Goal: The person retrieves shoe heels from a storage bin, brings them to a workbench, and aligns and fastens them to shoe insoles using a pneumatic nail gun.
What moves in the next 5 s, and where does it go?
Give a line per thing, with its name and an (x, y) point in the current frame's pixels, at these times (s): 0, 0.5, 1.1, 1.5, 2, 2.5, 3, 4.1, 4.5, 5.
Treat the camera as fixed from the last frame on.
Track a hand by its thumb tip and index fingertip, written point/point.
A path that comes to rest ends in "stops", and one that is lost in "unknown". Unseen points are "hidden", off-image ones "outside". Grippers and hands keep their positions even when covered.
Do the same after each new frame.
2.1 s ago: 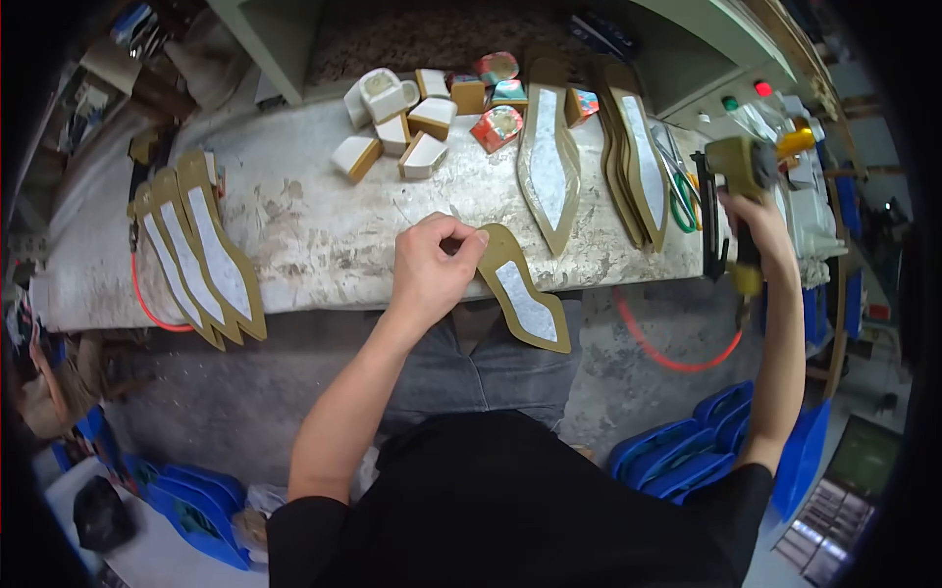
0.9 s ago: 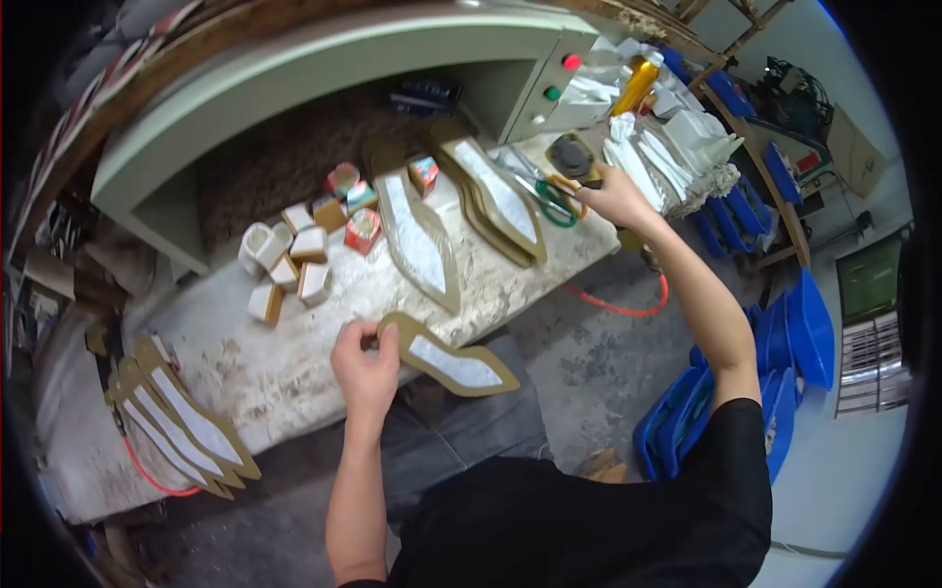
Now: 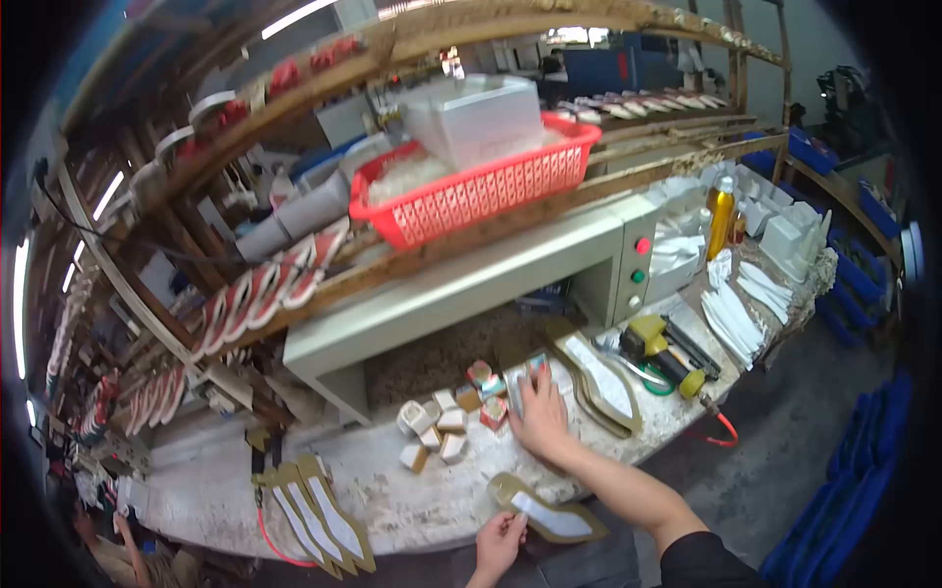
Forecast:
yellow-green pneumatic nail gun: (665, 353) (665, 353) (665, 353) (665, 353) (665, 353) (665, 353) (665, 353) (665, 353) (665, 353) (667, 320)
olive insole with white strip: (545, 513) (433, 528) (265, 493) (283, 527) stops
olive insole with white strip: (518, 382) (518, 382) (516, 400) (526, 404) (529, 403) (579, 386) (573, 509) (550, 499) stops
white block heel with tan base: (415, 457) (415, 457) (415, 457) (415, 457) (402, 468) (426, 500) (521, 489) hidden hidden hidden
left hand: (519, 520)/(520, 521) (412, 515)/(414, 516) (250, 478)/(252, 472) (269, 487)/(260, 478) (407, 476)/(394, 462) (440, 505)/(411, 488) (523, 507)/(507, 483) (519, 489)/(519, 487) stops
right hand: (515, 411)/(523, 379) (533, 445)/(531, 399) (515, 437)/(515, 403) (521, 434)/(525, 401) (526, 430)/(534, 394) (571, 431)/(569, 424) (575, 493)/(580, 505) (546, 483)/(543, 479) (649, 341)/(658, 324) (655, 341)/(658, 343)

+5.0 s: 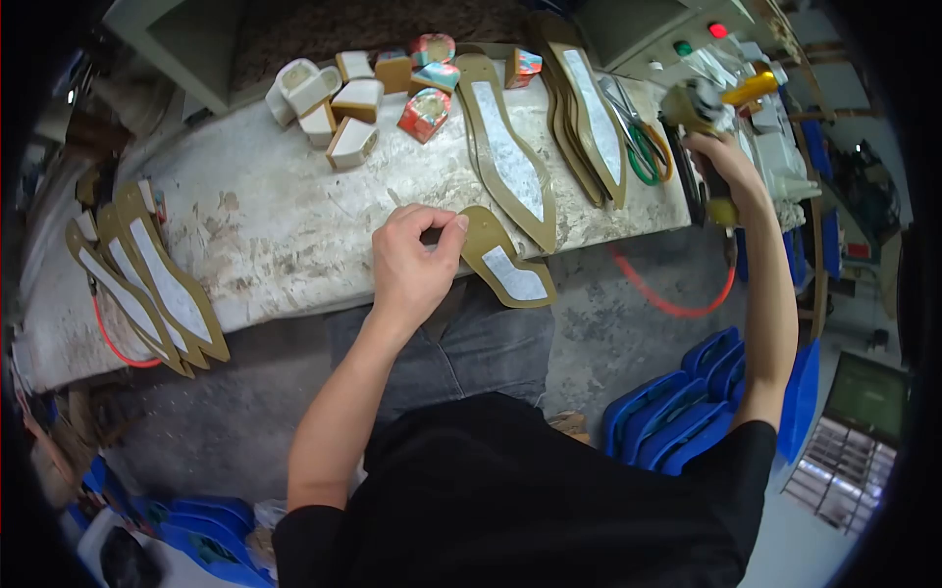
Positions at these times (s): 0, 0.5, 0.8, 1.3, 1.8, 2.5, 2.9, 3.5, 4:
yellow-green pneumatic nail gun: (704, 140) (550, 248) (551, 256) (678, 137) (658, 138) stops
olive insole with white strip: (503, 265) (497, 270) (500, 269) (517, 270) (513, 265) (130, 268) (144, 276) stops
olive insole with white strip: (508, 153) (508, 153) (508, 153) (508, 153) (508, 153) (482, 96) (488, 97) (515, 109) (539, 256)
white block heel with tan base: (305, 84) (305, 84) (305, 84) (305, 84) (305, 84) (305, 84) (305, 84) (319, 95) (468, 219)
left hand: (456, 226)/(453, 231) (454, 222)/(451, 230) (457, 222)/(453, 228) (470, 229)/(460, 233) (462, 262)/(455, 262) (97, 233)/(100, 217) (100, 260)/(88, 258) (347, 114)/(323, 70) (466, 244)/(456, 205)
right hand: (690, 148)/(687, 152) (558, 305)/(554, 279) (560, 313)/(558, 286) (673, 161)/(681, 148) (524, 120)/(528, 89) (465, 108)/(504, 83) (471, 111)/(507, 88) (500, 115)/(524, 113) (553, 233)/(549, 249)

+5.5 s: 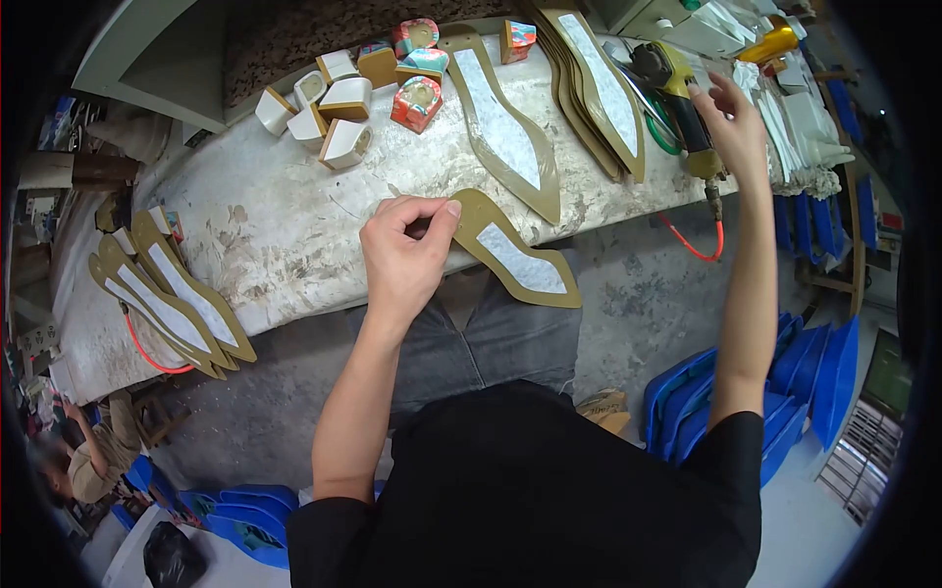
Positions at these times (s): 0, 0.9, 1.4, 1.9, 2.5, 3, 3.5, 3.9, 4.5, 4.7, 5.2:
yellow-green pneumatic nail gun: (680, 106) (685, 206) (526, 239) (690, 183) (691, 95) stops
olive insole with white strip: (512, 256) (504, 261) (494, 267) (507, 268) (519, 267) (467, 247) (134, 292) (154, 303) stops
olive insole with white strip: (500, 126) (500, 126) (500, 126) (500, 126) (500, 126) (500, 126) (454, 67) (479, 73) (490, 88) (514, 96) (554, 255)
white block heel with tan base: (275, 110) (275, 110) (275, 110) (275, 110) (275, 110) (275, 110) (275, 110) (275, 110) (228, 122) (464, 194) (459, 231)
left hand: (450, 213)/(448, 212) (435, 218)/(434, 220) (433, 213)/(435, 221) (447, 218)/(445, 216) (456, 218)/(442, 208) (441, 270)/(444, 270) (115, 267)/(118, 257) (145, 237)/(126, 229) (245, 130)/(233, 113) (421, 228)/(438, 188) (462, 249)/(455, 214)
right hand: (688, 89)/(701, 80) (679, 260)/(666, 212) (545, 301)/(542, 274) (679, 228)/(671, 199) (660, 88)/(661, 66) (469, 112)/(486, 72) (437, 97)/(473, 53) (466, 97)/(495, 71) (473, 92)/(498, 86) (495, 100)/(513, 100) (570, 239)/(569, 262)

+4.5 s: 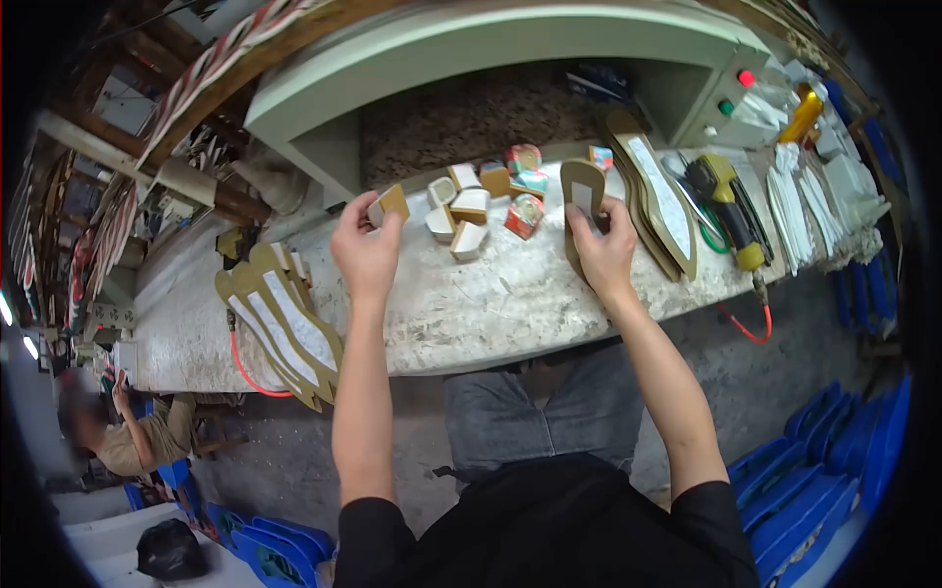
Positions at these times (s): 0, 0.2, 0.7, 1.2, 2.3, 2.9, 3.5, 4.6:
yellow-green pneumatic nail gun: (727, 209) (727, 209) (727, 209) (727, 209) (727, 209) (724, 201) (625, 324) (720, 200)
olive insole with white strip: (583, 209) (599, 214) (626, 335) (589, 346) (589, 345) (592, 349) (592, 342) (593, 351)
white block heel with tan base: (387, 207) (566, 289) (559, 316) hidden hidden hidden hidden hidden
left hand: (406, 218)/(393, 201) (537, 310)/(553, 283) (561, 329)/(559, 302) (541, 328)/(544, 305) (548, 313)/(548, 312) (551, 311)/(551, 312) (547, 304)/(547, 308) (561, 311)/(555, 305)
right hand: (572, 212)/(588, 207) (587, 219)/(599, 218) (636, 320)/(636, 338) (593, 335)/(599, 350) (698, 232)/(705, 205) (721, 207)/(726, 214) (642, 374)/(638, 351) (725, 224)/(734, 200)

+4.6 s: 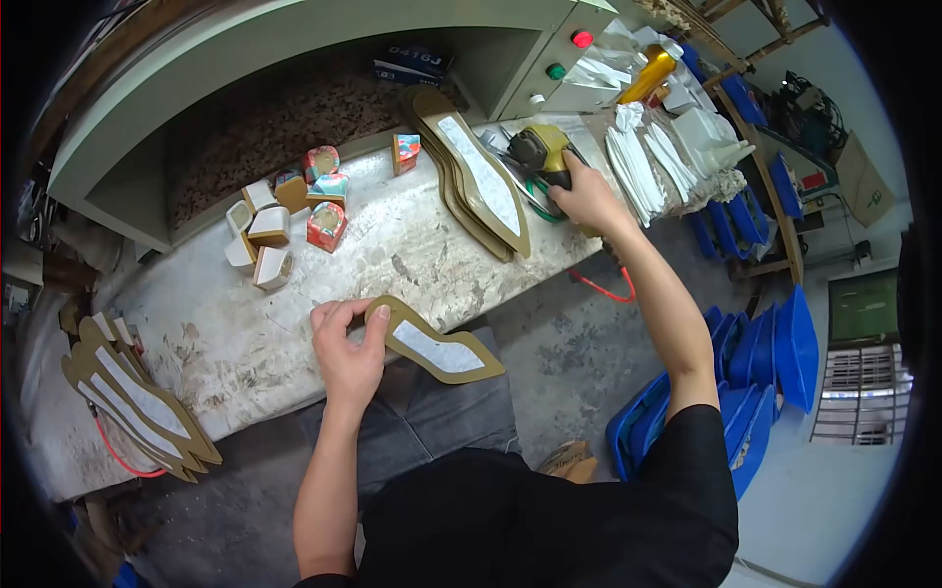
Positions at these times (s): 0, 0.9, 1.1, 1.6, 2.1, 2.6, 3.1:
yellow-green pneumatic nail gun: (553, 165) (542, 179) stops
olive insole with white strip: (434, 347) (98, 390) (100, 364) (106, 387) stops
left hand: (382, 316)/(374, 310) (39, 335)/(41, 328) (39, 301)/(41, 295) (155, 450)/(152, 460) (271, 517)/(280, 527) (323, 405)/(340, 387) (329, 258)/(323, 236)
right hand: (561, 189)/(570, 162) (376, 291)/(365, 275) (381, 291)/(368, 273) (380, 303)/(366, 288) (393, 300)/(381, 285) (390, 307)/(377, 285) (469, 159)/(487, 128)

